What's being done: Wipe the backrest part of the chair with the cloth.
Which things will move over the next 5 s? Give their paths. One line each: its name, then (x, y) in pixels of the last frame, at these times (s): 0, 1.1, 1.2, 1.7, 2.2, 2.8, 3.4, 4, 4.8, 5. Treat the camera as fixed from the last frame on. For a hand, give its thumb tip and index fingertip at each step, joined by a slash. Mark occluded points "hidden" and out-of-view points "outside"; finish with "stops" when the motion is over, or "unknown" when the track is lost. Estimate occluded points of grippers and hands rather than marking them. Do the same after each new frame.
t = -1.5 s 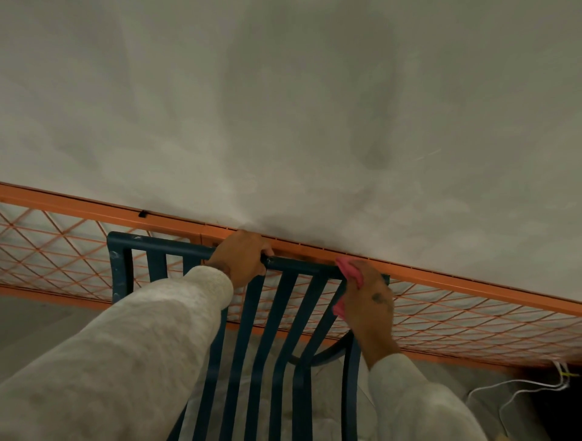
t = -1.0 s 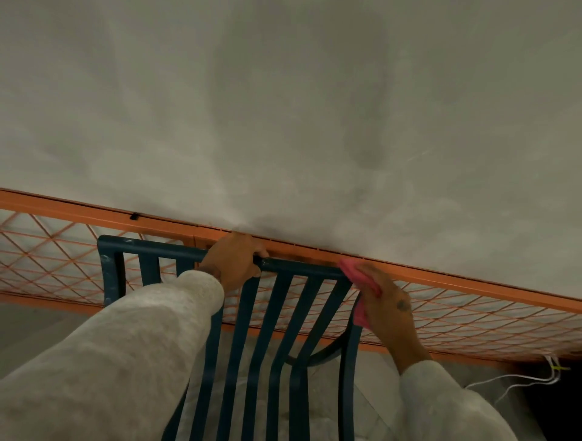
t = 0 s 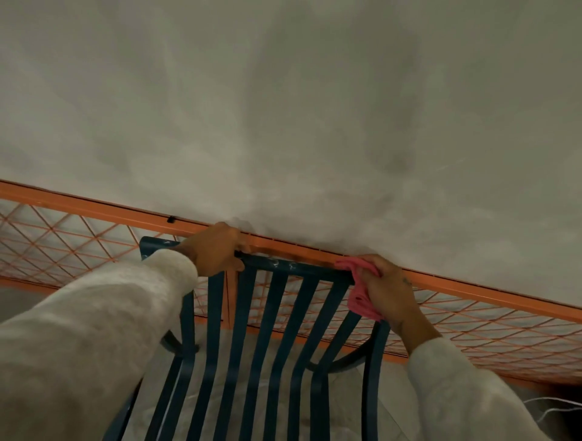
pink cloth: (360, 287) (308, 278) (321, 280) (311, 277) (305, 279) (287, 278) (271, 275) (282, 272) (273, 271) (285, 271)
right hand: (360, 264)/(350, 263) (315, 293)/(310, 263) (324, 292)/(321, 263) (323, 310)/(306, 280) (314, 284)/(300, 275) (286, 255)/(275, 244) (276, 271)/(262, 258) (291, 273)/(275, 258) (282, 287)/(268, 260) (292, 270)/(279, 248)

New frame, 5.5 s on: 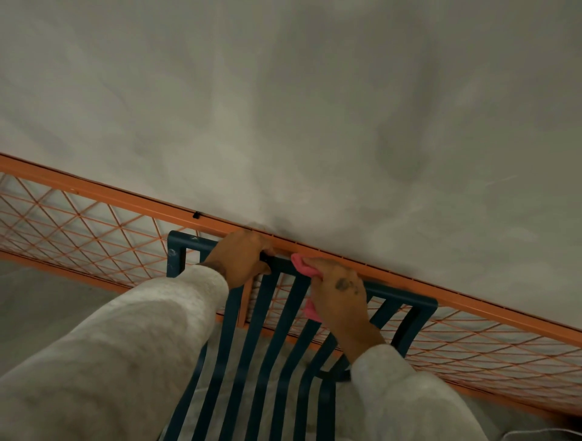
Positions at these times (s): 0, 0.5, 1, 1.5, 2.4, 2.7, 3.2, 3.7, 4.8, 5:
pink cloth: (307, 275) (310, 274) (327, 282) (348, 339) hidden hidden outside (272, 288) (247, 259) (181, 245)
left hand: (270, 268)/(276, 255) (270, 268)/(275, 256) (268, 266)/(276, 258) (261, 311)/(258, 293) unknown
right hand: (319, 276)/(305, 254) (321, 272)/(306, 254) (339, 275)/(326, 258) (346, 315)/(333, 289) unknown

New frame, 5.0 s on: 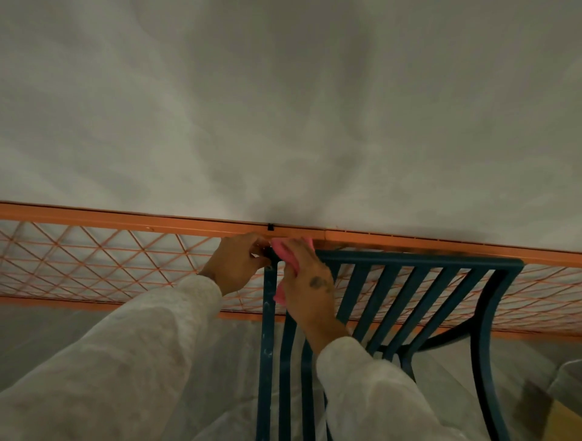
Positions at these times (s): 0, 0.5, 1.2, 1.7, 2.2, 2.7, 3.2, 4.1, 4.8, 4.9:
pink cloth: (286, 259) (339, 264) (392, 268) (271, 258) (272, 258) (270, 271) (276, 263) (261, 286) (267, 380) (269, 371)
left hand: (270, 258)/(274, 246) (268, 258)/(269, 246) (269, 258)/(272, 248) (244, 268)/(265, 242) (248, 285)/(269, 266) (247, 318)/(266, 292) (247, 319)/(264, 291) (241, 337)/(261, 310) (243, 428)/(262, 395) (242, 440)/(261, 406)
right hand: (288, 261)/(286, 236) (348, 269)/(334, 259) (385, 260)/(378, 255) (276, 261)/(264, 240) (279, 282)/(261, 264) (290, 283)/(258, 274) (295, 279)/(268, 262) (275, 301)/(257, 290) (279, 396)/(256, 380) (283, 379)/(258, 367)

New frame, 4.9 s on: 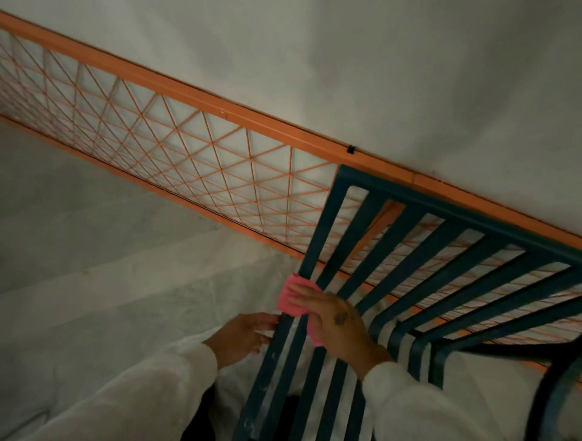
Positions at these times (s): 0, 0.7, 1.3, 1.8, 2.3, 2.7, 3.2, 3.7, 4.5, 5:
pink cloth: (300, 300) (289, 371) (258, 435) (266, 433) outside (262, 392) outside outside outside (251, 413)
left hand: (256, 348)/(282, 328) (228, 428)/(250, 404) outside/(242, 425) outside outside outside outside outside outside outside
right hand: (311, 313)/(290, 292) (296, 358)/(288, 333) (261, 412)/(257, 402) (266, 412)/(271, 390) outside/(229, 439) (275, 409)/(254, 382) outside outside outside (259, 421)/(240, 393)

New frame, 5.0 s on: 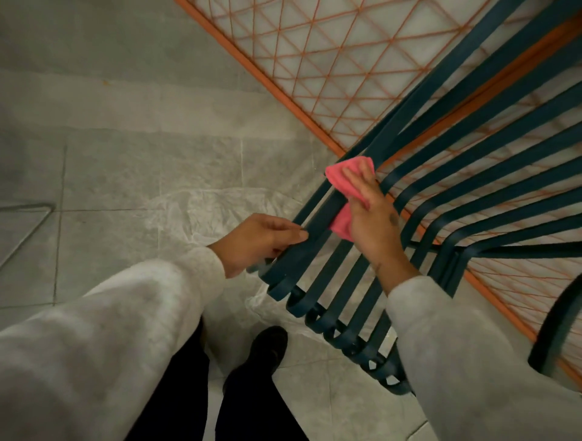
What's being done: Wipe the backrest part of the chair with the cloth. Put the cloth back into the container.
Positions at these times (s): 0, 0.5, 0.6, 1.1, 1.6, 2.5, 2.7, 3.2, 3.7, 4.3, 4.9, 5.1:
pink cloth: (348, 189) (309, 273) (318, 259) (334, 244) (356, 213) (308, 264) (337, 221) (319, 267) (403, 308) outside outside outside
left hand: (303, 236)/(308, 236) (315, 235)/(323, 217) (314, 235)/(323, 218) (314, 235)/(324, 219) (314, 234)/(327, 220) (296, 312)/(299, 279) (307, 292)/(305, 262) (305, 290)/(305, 266) (393, 293)/(389, 271) outside outside outside
right hand: (355, 199)/(344, 166) (313, 256)/(328, 228) (325, 242)/(339, 214) (337, 225)/(356, 203) (358, 200)/(376, 176) (315, 291)/(303, 261) (347, 240)/(336, 212) (324, 281)/(316, 257) (410, 300)/(398, 277) outside outside outside

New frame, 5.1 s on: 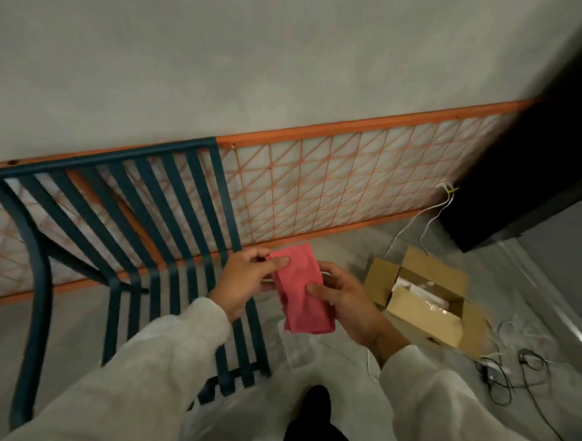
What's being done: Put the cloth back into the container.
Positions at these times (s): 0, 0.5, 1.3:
pink cloth: (302, 289) (333, 332) (296, 343)
left hand: (290, 260)/(286, 258) (329, 332)/(330, 334) (297, 356)/(291, 350)
right hand: (308, 286)/(304, 268) (335, 324)/(329, 317) (301, 343)/(296, 331)

